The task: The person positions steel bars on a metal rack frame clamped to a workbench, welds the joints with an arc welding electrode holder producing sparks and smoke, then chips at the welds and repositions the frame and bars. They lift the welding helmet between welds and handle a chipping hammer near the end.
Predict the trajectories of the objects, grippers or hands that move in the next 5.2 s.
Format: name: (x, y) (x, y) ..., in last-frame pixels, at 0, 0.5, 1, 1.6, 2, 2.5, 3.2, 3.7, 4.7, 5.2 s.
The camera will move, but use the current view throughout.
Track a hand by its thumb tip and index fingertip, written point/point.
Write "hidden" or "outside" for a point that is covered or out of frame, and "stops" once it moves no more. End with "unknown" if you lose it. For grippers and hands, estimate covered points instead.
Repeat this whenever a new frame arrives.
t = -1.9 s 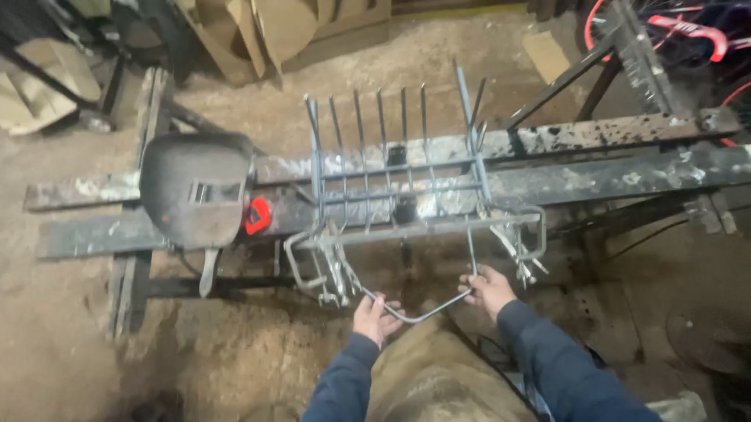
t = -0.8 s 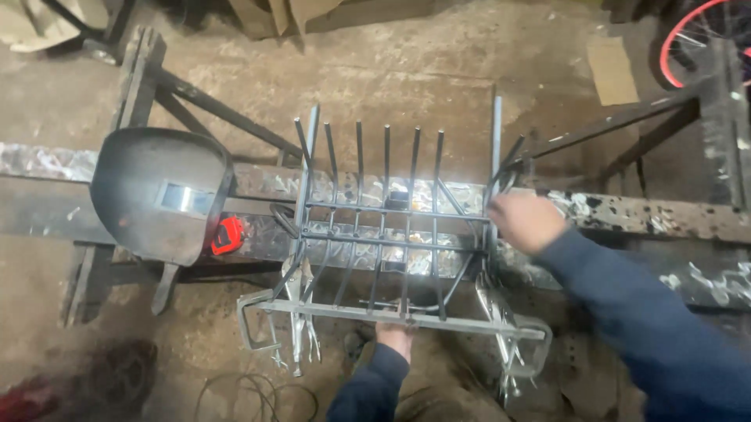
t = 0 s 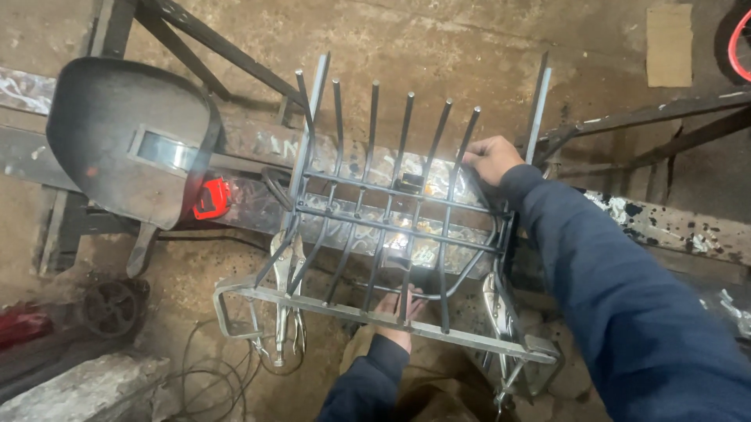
bent steel rod: (493, 225) (490, 224) (497, 223) (502, 222) (501, 213) (494, 206) (493, 218) (513, 254) stops
left hand: (398, 293)/(404, 288) (403, 294)/(406, 290) (441, 293)/(442, 281) (464, 299)/(465, 284) (481, 299)/(483, 279) (491, 298)/(491, 283) (495, 306)/(492, 286) (455, 332)/(433, 290) (455, 311)/(456, 297) (442, 394)/(434, 380)
right hand: (462, 157)/(460, 156) (454, 150)/(455, 153) (447, 127)/(443, 132) (461, 118)/(452, 137) (500, 100)/(481, 130) (522, 100)/(522, 132) (528, 128)/(520, 118) (483, 189)/(506, 150) (481, 159)/(491, 161) (557, 250)/(570, 224)

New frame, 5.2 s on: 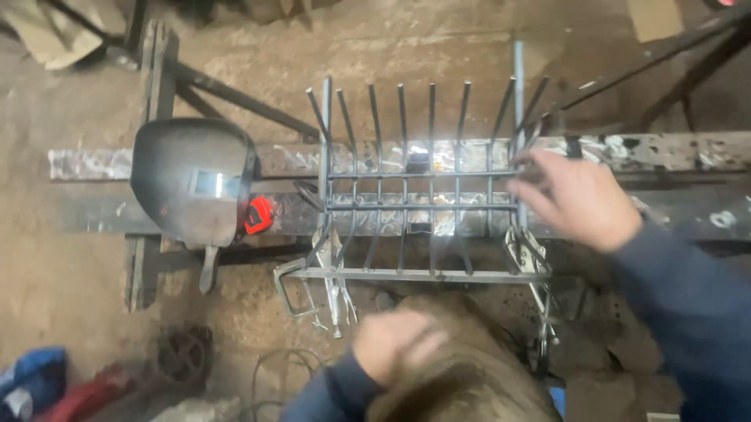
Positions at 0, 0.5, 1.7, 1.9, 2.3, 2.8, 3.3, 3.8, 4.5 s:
bent steel rod: (489, 191) (489, 191) (535, 165) (536, 162) (536, 158) (537, 152) (542, 156) (537, 151) (534, 151)
short square steel tube spacer: (419, 227) hidden (475, 215) (477, 213) stops
short square steel tube spacer: (418, 162) (418, 162) (418, 162) (418, 162) (418, 162) (453, 147) (466, 152) stops
left hand: (441, 339)/(432, 329) (436, 216)/(440, 211) (463, 214)/(460, 212) (465, 216)/(462, 213) (465, 219)/(461, 213) (462, 162)/(454, 151) (463, 147)/(462, 147) (462, 155)/(463, 155) (483, 115)/(472, 95)
right hand: (514, 186)/(523, 162) (485, 272)/(490, 245) (486, 261)/(480, 248) stops

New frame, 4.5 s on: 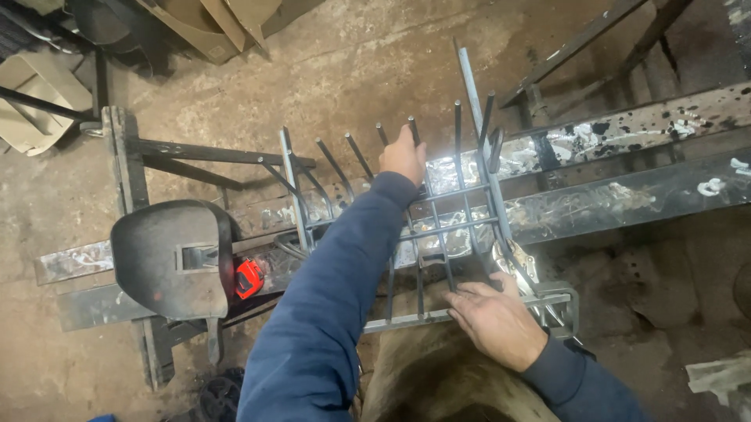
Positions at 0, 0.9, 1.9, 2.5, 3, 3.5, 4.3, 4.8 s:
bent steel rod: (465, 206) (463, 206) (466, 208) (468, 208) (468, 209) (463, 208) (441, 224) (439, 194)
left hand: (423, 145)/(408, 127) (426, 144)/(411, 128) (432, 265)/(429, 262) (431, 262)/(429, 261) (430, 264)/(430, 261) (428, 261)/(413, 236) (174, 389)/(158, 387) (168, 343)/(162, 345)
right hand: (454, 314)/(450, 297) (455, 310)/(452, 295) (456, 310)/(453, 296) (458, 308)/(454, 293) (457, 308)/(452, 294) (455, 307)/(451, 293) (459, 309)/(451, 294) (466, 276)/(460, 262)

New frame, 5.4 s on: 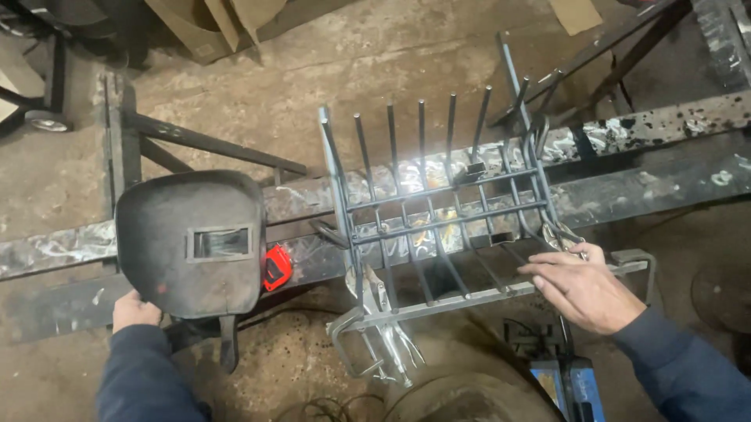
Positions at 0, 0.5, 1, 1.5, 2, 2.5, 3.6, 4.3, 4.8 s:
bent steel rod: (514, 191) (518, 199) (527, 173) stops
welding electrode holder with electrode: (123, 370) (19, 396) (107, 351) (393, 208) (402, 200) (401, 195) (405, 197) stops
left hand: (154, 280)/(150, 280) (60, 401)/(74, 388) outside/(180, 397) (369, 262)/(363, 219) (379, 247)/(375, 207) (379, 242)/(375, 205) stops
right hand: (542, 281)/(526, 267) (541, 285)/(526, 274) (544, 270)/(530, 257) (550, 275)/(539, 260) (550, 280)/(538, 261) (551, 280)/(538, 260) (551, 284)/(537, 263) (553, 286)/(538, 264) (558, 284)/(536, 262)

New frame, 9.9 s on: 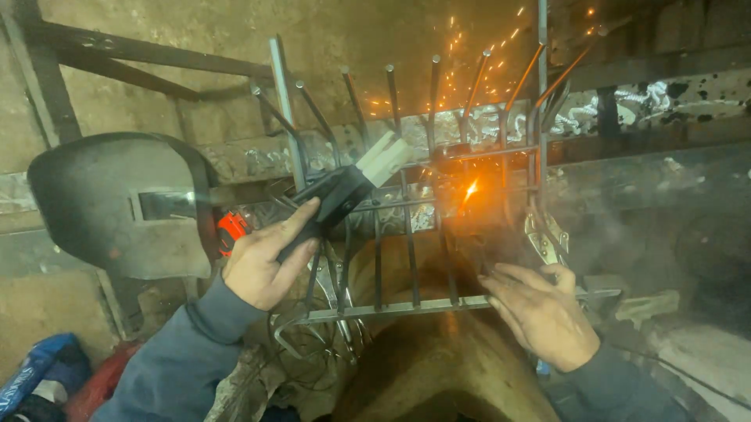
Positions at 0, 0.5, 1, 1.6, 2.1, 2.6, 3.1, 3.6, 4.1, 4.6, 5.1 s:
bent steel rod: (505, 170) (505, 172) (503, 164) (502, 161) (500, 164) (500, 170) (499, 170) (517, 184) (566, 244) stops
welding electrode holder with electrode: (344, 192) (347, 192) (346, 191) (345, 186) (341, 186) (342, 188) (343, 192) (312, 200) (179, 225) (158, 258) (145, 266)
left hand: (312, 248)/(312, 201) (314, 248)/(315, 199) (314, 244)/(317, 200) (313, 243)/(315, 198) (311, 244)/(310, 197) (312, 246)/(311, 196) (312, 249)/(311, 199) (297, 262)/(286, 214) (226, 286)/(216, 257) (214, 313)/(203, 288) (202, 305)/(182, 278)
right hand: (495, 306)/(486, 279) (497, 306)/(485, 281) (500, 301)/(485, 274) (500, 294)/(485, 274) (493, 297)/(483, 272) (494, 298)/(484, 273) (493, 298)/(484, 273) (493, 295)/(484, 273) (524, 206)/(528, 170) (482, 132)/(484, 105) (461, 164)/(465, 150)

